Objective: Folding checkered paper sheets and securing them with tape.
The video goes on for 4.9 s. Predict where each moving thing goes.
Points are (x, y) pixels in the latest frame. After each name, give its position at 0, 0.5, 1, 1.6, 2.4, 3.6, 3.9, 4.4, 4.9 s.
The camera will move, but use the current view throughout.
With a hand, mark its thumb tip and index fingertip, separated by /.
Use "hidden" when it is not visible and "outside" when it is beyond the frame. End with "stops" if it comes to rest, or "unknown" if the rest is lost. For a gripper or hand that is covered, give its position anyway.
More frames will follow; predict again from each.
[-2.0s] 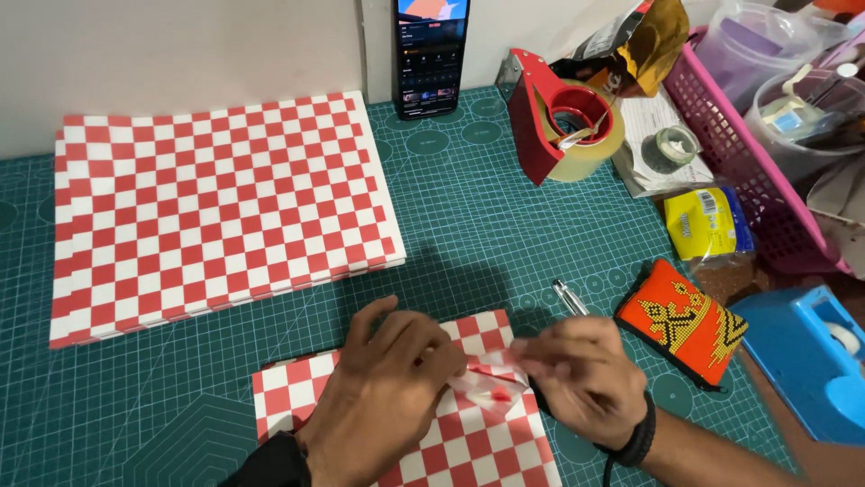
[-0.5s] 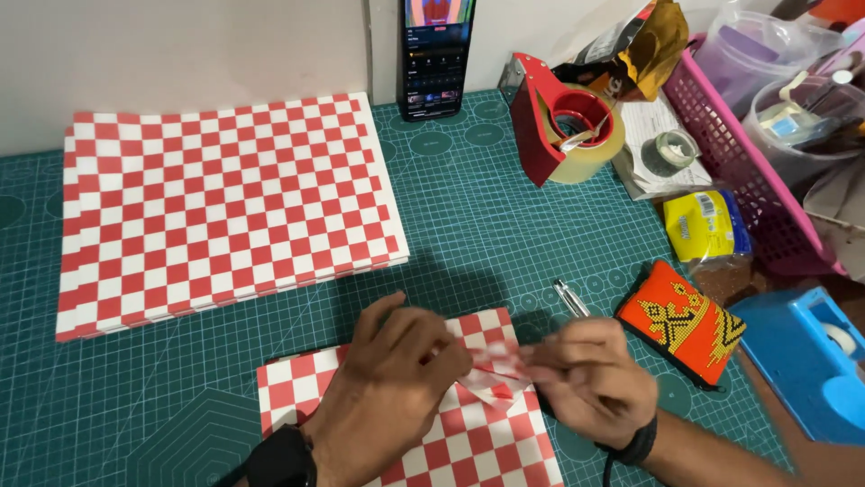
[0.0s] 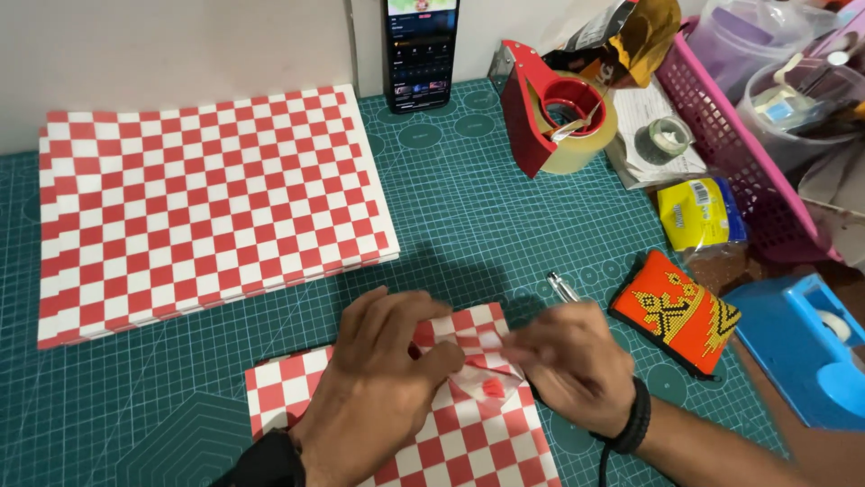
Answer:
right hand: (505, 353)/(539, 356) (506, 350)/(536, 355) (493, 332)/(516, 317) (492, 327)/(518, 313) (493, 329)/(520, 320) (513, 359)/(512, 341) (502, 346)/(535, 328) (513, 325)/(534, 315) (519, 354)/(529, 361)

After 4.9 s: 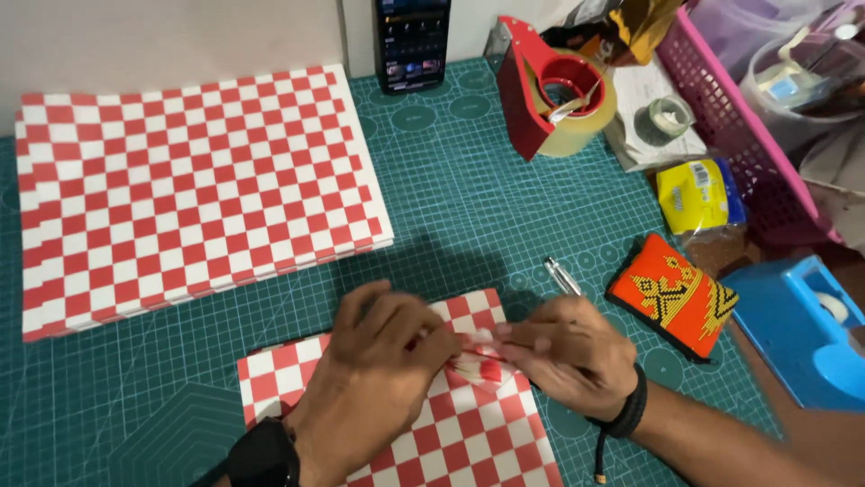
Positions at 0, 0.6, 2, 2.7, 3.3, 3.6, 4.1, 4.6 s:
right hand: (518, 342)/(527, 349) (515, 352)/(536, 357) (502, 330)/(519, 327) (491, 316)/(514, 310) (499, 319)/(525, 310) (499, 317)/(538, 315) (513, 305)/(498, 311) (528, 339)/(524, 349)

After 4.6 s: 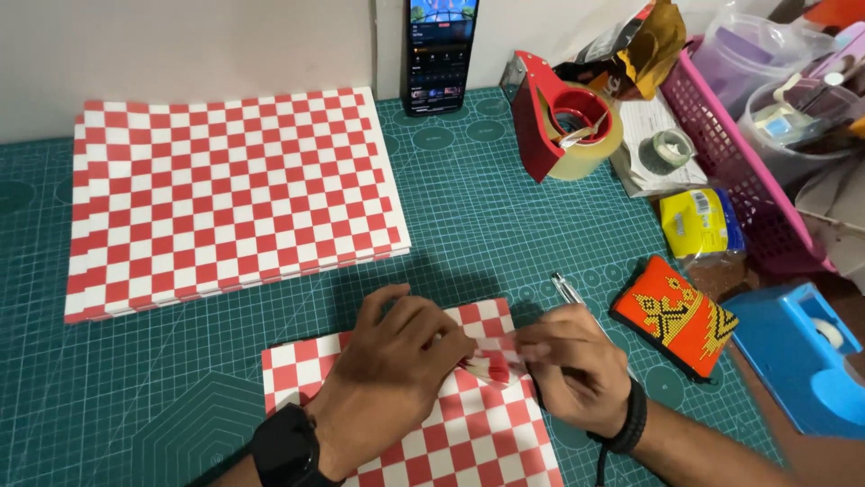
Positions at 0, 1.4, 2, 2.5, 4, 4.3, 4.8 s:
left hand: (446, 338)/(461, 352) (454, 338)/(458, 355) (468, 342)/(457, 355) (450, 340)/(459, 346) (453, 337)/(454, 352) (441, 340)/(456, 355) (442, 337)/(458, 360)
right hand: (536, 344)/(531, 352) (499, 325)/(520, 318) (500, 323)/(519, 314) (504, 320)/(521, 315) (518, 344)/(545, 355) (501, 322)/(519, 315) (515, 323)/(523, 320)

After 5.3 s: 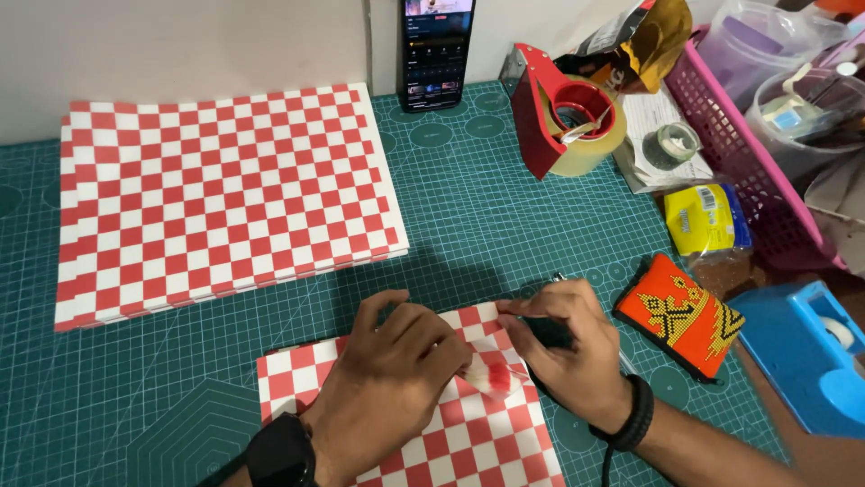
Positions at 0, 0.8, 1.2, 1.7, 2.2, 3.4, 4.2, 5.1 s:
left hand: (458, 341)/(460, 365) (433, 345)/(455, 360) (434, 347)/(456, 352) (445, 351)/(455, 360) (442, 363)/(456, 377) (482, 375)/(490, 385) (458, 351)/(467, 353) (471, 361)/(472, 371)
right hand: (506, 320)/(526, 313) (505, 323)/(529, 311) (511, 327)/(534, 308) (520, 334)/(542, 329) (508, 320)/(529, 309) (504, 321)/(528, 313) (512, 353)/(551, 338) (517, 346)/(556, 347)

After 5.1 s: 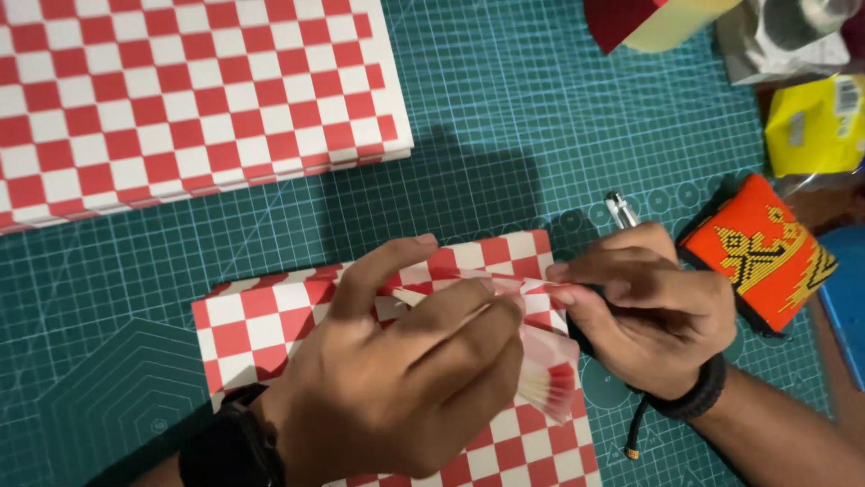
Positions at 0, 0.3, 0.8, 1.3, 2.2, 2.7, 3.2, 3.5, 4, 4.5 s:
stack of red and white checkered paper sheets: (396, 379) (396, 377) (405, 382) (415, 381) (415, 377) stops
left hand: (510, 341)/(507, 349) (503, 347)/(497, 367) (489, 312)/(488, 328) (467, 307)/(488, 333) (471, 306)/(491, 315) (477, 304)/(485, 312) (471, 306)/(477, 318) (468, 300)/(474, 323) (469, 312)/(479, 310) (469, 309)/(476, 321)
right hand: (557, 297)/(616, 307) (556, 302)/(616, 307) (558, 312)/(614, 311) (586, 280)/(615, 284) (541, 278)/(579, 261) (575, 297)/(594, 306) (549, 281)/(577, 273) (565, 285)/(604, 290) (561, 302)/(584, 311) (546, 278)/(571, 271)

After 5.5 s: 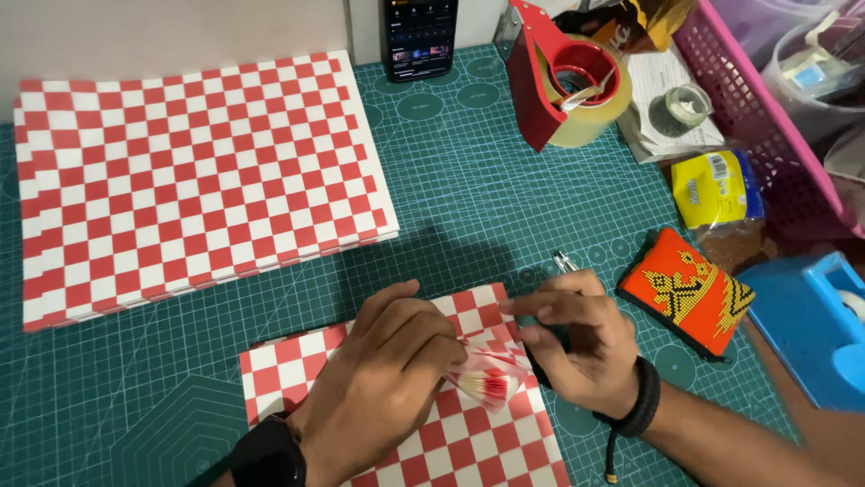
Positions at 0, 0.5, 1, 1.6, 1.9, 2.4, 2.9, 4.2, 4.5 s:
left hand: (449, 344)/(452, 365) (433, 338)/(446, 359) (431, 333)/(446, 353) (435, 340)/(455, 354) (429, 339)/(448, 353) (434, 341)/(449, 366) (445, 335)/(452, 345) (447, 343)/(452, 357) (448, 340)/(454, 356)
right hand: (523, 327)/(548, 320) (497, 312)/(528, 300) (513, 317)/(537, 306) (520, 319)/(551, 312) (500, 312)/(527, 302) (499, 316)/(527, 298) (511, 334)/(542, 336) (513, 345)/(545, 330) (523, 335)/(553, 328)

